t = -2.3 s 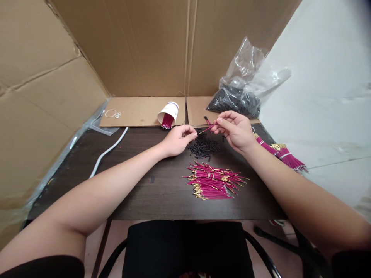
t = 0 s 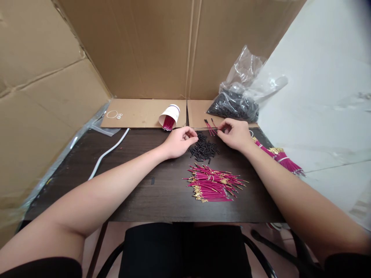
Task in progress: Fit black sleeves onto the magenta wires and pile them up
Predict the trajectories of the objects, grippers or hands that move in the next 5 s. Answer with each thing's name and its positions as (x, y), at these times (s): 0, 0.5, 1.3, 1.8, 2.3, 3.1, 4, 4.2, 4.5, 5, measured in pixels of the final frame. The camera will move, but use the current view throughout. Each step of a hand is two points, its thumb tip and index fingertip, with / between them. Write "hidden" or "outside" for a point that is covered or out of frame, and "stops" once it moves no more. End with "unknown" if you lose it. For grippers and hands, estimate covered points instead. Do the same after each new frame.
magenta wire with gold tip: hidden hidden hidden hidden hidden hidden hidden hidden (210, 168) (211, 155)
right hand: (219, 131)/(219, 131) (218, 131)/(216, 129) (213, 131)/(212, 131) (218, 131)/(213, 130) (222, 142)/(229, 142) (210, 142)/(212, 144) (207, 167)/(214, 166) (206, 169)/(212, 169) (206, 170)/(210, 171) (202, 143)/(208, 144)

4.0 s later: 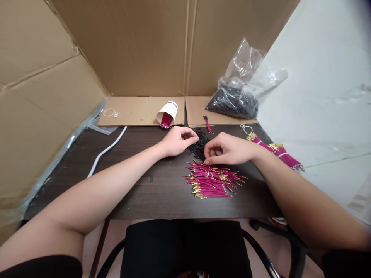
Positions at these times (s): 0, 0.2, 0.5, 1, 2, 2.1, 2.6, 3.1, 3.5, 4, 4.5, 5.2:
magenta wire with gold tip: hidden hidden (209, 165) (209, 152) (209, 127) (209, 127) (206, 123) (202, 125) (203, 128) (211, 125) (213, 124) (210, 125)
small black sleeve: hidden hidden hidden hidden (197, 135) (197, 135) (193, 125) (192, 124) (194, 127) (207, 119) (211, 118) (208, 118)
left hand: (199, 140)/(197, 141) (199, 140)/(197, 141) (199, 140)/(197, 141) (199, 139)/(197, 141) (196, 134)/(196, 137) (196, 133)/(196, 136) (191, 124)/(192, 130) (190, 123)/(190, 128) (192, 125)/(192, 131) (193, 130)/(194, 131) (194, 134)/(194, 134) (195, 135)/(195, 134)
right hand: (205, 164)/(212, 163) (205, 166)/(210, 166) (205, 167)/(208, 168) (200, 140)/(207, 141) (215, 115)/(219, 120) (214, 115)/(220, 119) (214, 115)/(220, 120) (207, 122)/(214, 127) (204, 131)/(206, 133) (212, 125)/(214, 128) (214, 126)/(216, 128) (211, 126)/(211, 127)

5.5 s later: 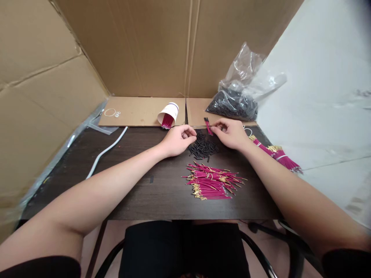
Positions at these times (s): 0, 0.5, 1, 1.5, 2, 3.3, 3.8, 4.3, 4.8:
magenta wire with gold tip: hidden hidden (200, 164) (213, 128) (206, 128) (204, 126) (202, 127) (200, 133) (200, 136)
left hand: (195, 139)/(195, 137) (197, 143)/(197, 145) (196, 145)/(198, 144) (194, 138)/(194, 140) (193, 134)/(192, 138) (191, 129)/(191, 134) (192, 129)/(191, 134) (193, 133)/(193, 136) (194, 134)/(193, 138)
right hand: (212, 129)/(212, 129) (204, 167)/(207, 165) (198, 163)/(201, 166) (211, 120)/(214, 126) (215, 117)/(216, 123) (215, 118)/(217, 123) (211, 122)/(212, 126) (204, 135)/(202, 135) (202, 136)/(200, 139)

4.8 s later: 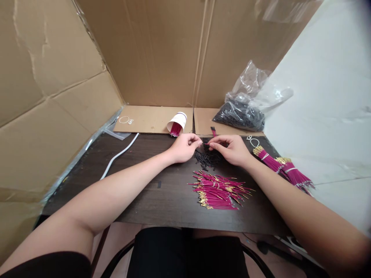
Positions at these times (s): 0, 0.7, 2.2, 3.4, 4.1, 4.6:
magenta wire with gold tip: (208, 144) (207, 144) (219, 133) (221, 135) (218, 136) (216, 134)
small black sleeve: (203, 144) (204, 143) (216, 129) (219, 129) (217, 129) (215, 129)
left hand: (201, 142)/(201, 145) (202, 143)/(201, 145) (201, 145)/(201, 141) (203, 147)/(202, 146) (202, 147)/(201, 146) (201, 151)/(202, 150)
right hand: (210, 144)/(208, 147) (209, 146)/(209, 148) (220, 133)/(221, 137) (221, 138)/(222, 134) (219, 138)/(219, 136) (216, 144)/(215, 143)

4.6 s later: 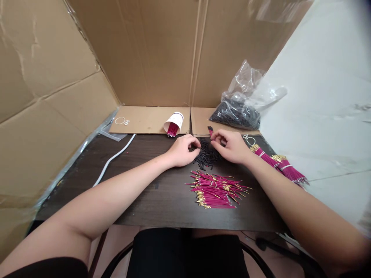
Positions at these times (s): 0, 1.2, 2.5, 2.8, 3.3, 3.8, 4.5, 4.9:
magenta wire with gold tip: (213, 134) (214, 136) (207, 145) (208, 145) (215, 134) (214, 135) hidden hidden
small black sleeve: (212, 128) (212, 129) (203, 143) (204, 144) (213, 127) (211, 128) hidden hidden
left hand: (198, 151)/(199, 149) (201, 151)/(200, 153) (201, 144)/(200, 145) (202, 145)/(199, 141) (199, 149)/(199, 141) (200, 149)/(199, 143) (203, 150)/(206, 140) (201, 148)/(202, 144)
right hand: (213, 143)/(212, 142) (215, 135)/(218, 139) (210, 147)/(211, 149) (211, 147)/(211, 149) (218, 135)/(218, 137) (215, 135)/(217, 137) (209, 146)/(207, 144) (206, 147)/(207, 149)

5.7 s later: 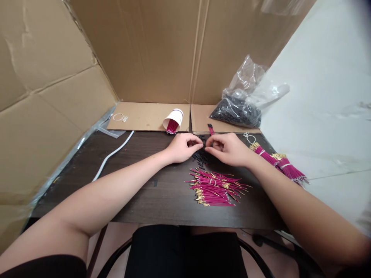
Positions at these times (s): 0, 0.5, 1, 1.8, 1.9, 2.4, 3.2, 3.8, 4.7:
magenta wire with gold tip: hidden (220, 173) (221, 156) (209, 138) stops
left hand: (203, 146)/(203, 147) (201, 148)/(201, 150) (202, 144)/(200, 148) (197, 136)/(196, 140) (197, 135)/(196, 140) (198, 137)/(196, 140) (200, 142)/(199, 144) stops
right hand: (208, 150)/(210, 152) (223, 174)/(228, 177) (213, 155)/(213, 152) (213, 141)/(212, 141) (214, 141)/(212, 142) (215, 142)/(212, 143) (214, 141)/(211, 143) (212, 141)/(210, 143) (213, 141)/(213, 143)

